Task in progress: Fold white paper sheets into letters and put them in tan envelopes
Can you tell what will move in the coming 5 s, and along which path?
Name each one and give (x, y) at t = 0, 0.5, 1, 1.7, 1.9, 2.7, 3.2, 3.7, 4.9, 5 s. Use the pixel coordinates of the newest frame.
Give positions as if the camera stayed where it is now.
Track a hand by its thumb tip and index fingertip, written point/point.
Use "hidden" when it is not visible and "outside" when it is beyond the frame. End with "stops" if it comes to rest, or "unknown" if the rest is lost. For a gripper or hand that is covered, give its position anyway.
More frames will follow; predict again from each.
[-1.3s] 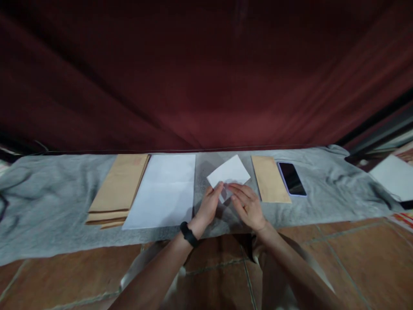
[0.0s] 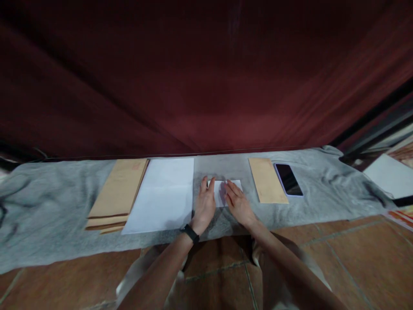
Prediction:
left hand: (212, 193)/(216, 178) (233, 202)/(224, 186) (224, 202)/(219, 186) (225, 205)/(225, 190) (229, 211)/(229, 195) (230, 226)/(221, 203) (225, 223)/(215, 206) (218, 201)/(220, 187) (210, 186)/(206, 178) (210, 185)/(205, 179)
right hand: (227, 196)/(224, 185) (228, 202)/(223, 188) (231, 199)/(229, 185) (234, 199)/(235, 185) (226, 205)/(224, 190) (227, 203)/(228, 188) (233, 201)/(236, 187) (225, 201)/(224, 188) (219, 210)/(221, 191) (219, 210)/(221, 190)

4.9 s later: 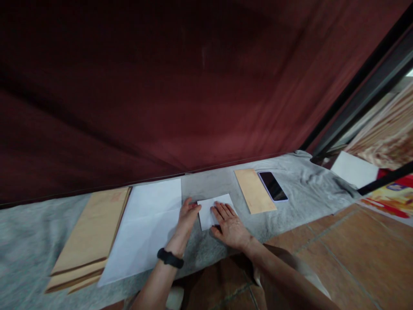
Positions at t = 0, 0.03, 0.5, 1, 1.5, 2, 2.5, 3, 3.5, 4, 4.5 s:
folded white paper sheet: (217, 211) (217, 211) (221, 200) (214, 204) (214, 212) stops
left hand: (200, 206)/(195, 198) (200, 205)/(195, 199) (201, 199)/(201, 194) (198, 206)/(197, 194) (199, 208)/(196, 196) (199, 207)/(199, 201) (197, 209)/(197, 202) (222, 220)/(215, 205) (215, 221)/(207, 205) (214, 222)/(215, 206) (212, 222)/(207, 206)
right hand: (213, 230)/(212, 209) (213, 230)/(212, 209) (228, 201)/(221, 193) (231, 201)/(229, 200) (232, 208)/(231, 210) (231, 206)/(229, 203) (219, 218)/(218, 203) (223, 216)/(219, 203) (225, 216)/(224, 201) (220, 220)/(216, 207) (224, 215)/(224, 201)

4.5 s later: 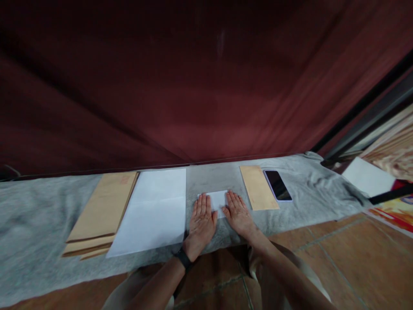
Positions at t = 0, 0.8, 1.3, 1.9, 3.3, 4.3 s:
folded white paper sheet: (215, 205) (223, 197) (223, 196) (217, 204) stops
left hand: (213, 213)/(209, 197) (218, 208)/(212, 194) (218, 200)/(219, 197) (207, 201)/(204, 190) (229, 215)/(222, 200) (215, 216)/(213, 201)
right hand: (225, 208)/(226, 194) (237, 192)/(234, 196) (218, 216)/(214, 210) (234, 201)/(233, 191) (236, 200)/(233, 191) (221, 211)/(219, 197)

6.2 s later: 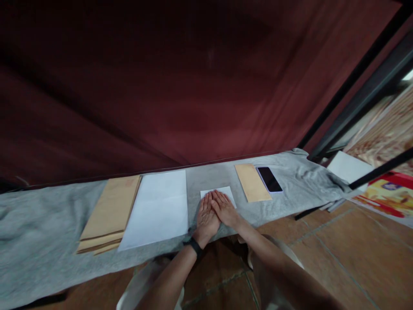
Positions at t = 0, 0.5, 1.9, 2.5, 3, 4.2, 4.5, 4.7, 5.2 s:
folded white paper sheet: (217, 200) (216, 200) (219, 200) (218, 201) (221, 186) (217, 192) (217, 195) stops
left hand: (216, 211)/(216, 196) (209, 207)/(206, 194) (213, 210)/(210, 195) (216, 212)/(211, 197) (210, 200)/(211, 186) (204, 192)/(202, 188) (202, 196)/(201, 186) (203, 197)/(201, 188) (205, 196)/(205, 189)
right hand: (213, 204)/(211, 194) (220, 204)/(222, 191) (226, 201)/(230, 189) (230, 196)/(230, 195) (233, 183)/(234, 188) (230, 191)/(231, 191) (233, 194)/(232, 191) (228, 192)/(224, 188) (218, 201)/(218, 190)

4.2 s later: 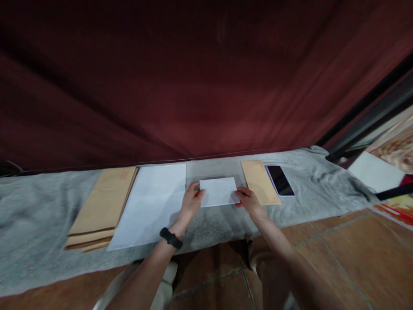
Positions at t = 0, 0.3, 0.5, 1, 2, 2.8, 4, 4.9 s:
left hand: (205, 191)/(203, 185) (203, 195)/(202, 183) (203, 196)/(202, 184) (206, 195)/(206, 187) (220, 202)/(220, 188) (222, 206)/(222, 193) (210, 204)/(206, 189) (203, 190)/(207, 187)
right hand: (234, 192)/(235, 192) (237, 194)/(236, 190) (231, 193)/(228, 187) (220, 201)/(220, 188) (227, 198)/(225, 187) (220, 200)/(218, 189) (235, 192)/(233, 188) (237, 193)/(236, 196)

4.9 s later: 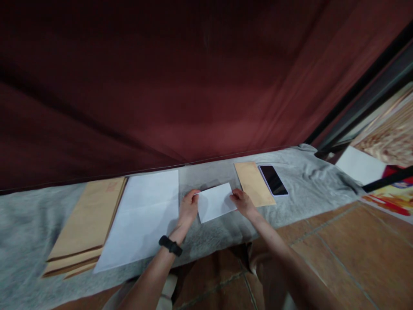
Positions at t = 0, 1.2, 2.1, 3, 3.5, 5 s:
left hand: (197, 196)/(201, 193) (198, 195)/(203, 189) (216, 206)/(211, 192) (209, 213)/(203, 197) (216, 219)/(207, 201) (223, 223)/(215, 205)
right hand: (232, 197)/(232, 200) (215, 207)/(216, 194) (220, 205)/(219, 193) (221, 201)/(219, 190) (220, 200)/(217, 189) (226, 201)/(227, 188)

